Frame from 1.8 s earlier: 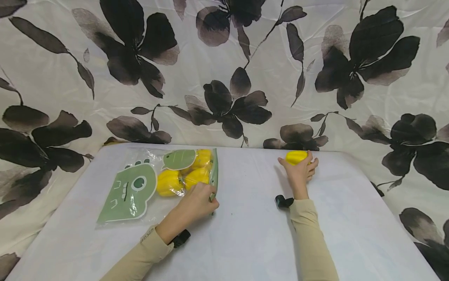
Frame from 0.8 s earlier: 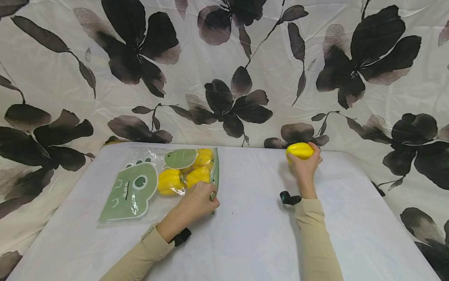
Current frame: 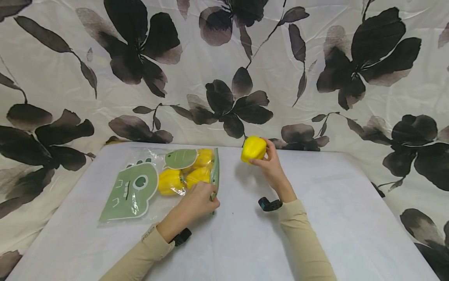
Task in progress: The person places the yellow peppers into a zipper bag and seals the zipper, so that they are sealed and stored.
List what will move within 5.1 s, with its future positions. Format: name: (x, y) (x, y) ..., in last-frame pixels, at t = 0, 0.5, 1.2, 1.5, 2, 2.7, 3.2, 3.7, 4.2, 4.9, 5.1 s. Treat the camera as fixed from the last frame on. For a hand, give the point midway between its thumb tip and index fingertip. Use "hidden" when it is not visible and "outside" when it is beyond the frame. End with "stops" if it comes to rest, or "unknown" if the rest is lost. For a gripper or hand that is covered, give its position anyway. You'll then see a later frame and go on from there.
yellow bell pepper: (253, 149) (225, 172) (221, 175) (219, 175) (216, 177) (204, 174) (197, 176) stops
left hand: (208, 200) (209, 201) (209, 200) (209, 200) (211, 200) (212, 197) (211, 197) (213, 196) (203, 196) stops
right hand: (249, 149) (220, 170) (221, 164) (221, 168) (222, 170) (219, 174) (214, 179) (212, 181) (217, 189) (210, 192) (210, 193)

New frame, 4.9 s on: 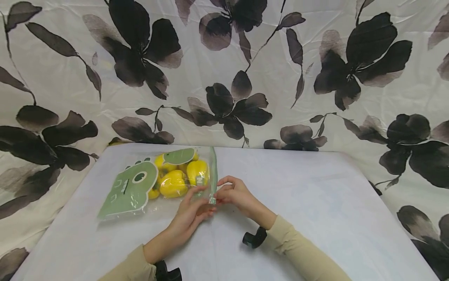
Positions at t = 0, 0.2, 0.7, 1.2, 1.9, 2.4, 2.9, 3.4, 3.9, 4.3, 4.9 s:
yellow bell pepper: (198, 173) (199, 175) (201, 177) (200, 177) (200, 176) (205, 176) (206, 178) (206, 179) (206, 179) (206, 179) (216, 179)
clear zipper bag with green dinosaur print: (161, 183) (162, 183) (162, 184) (162, 184) (164, 183) (169, 184) (170, 184) (170, 185) (170, 185) (170, 184) (182, 185)
left hand: (201, 192) (204, 193) (204, 202) (204, 205) (205, 206) (207, 210) (208, 211) (211, 212) (133, 160) (129, 176) (145, 176)
right hand: (210, 190) (209, 192) (209, 201) (209, 197) (212, 168) (219, 151) (219, 162) (216, 169) (217, 169) (216, 170) (227, 168)

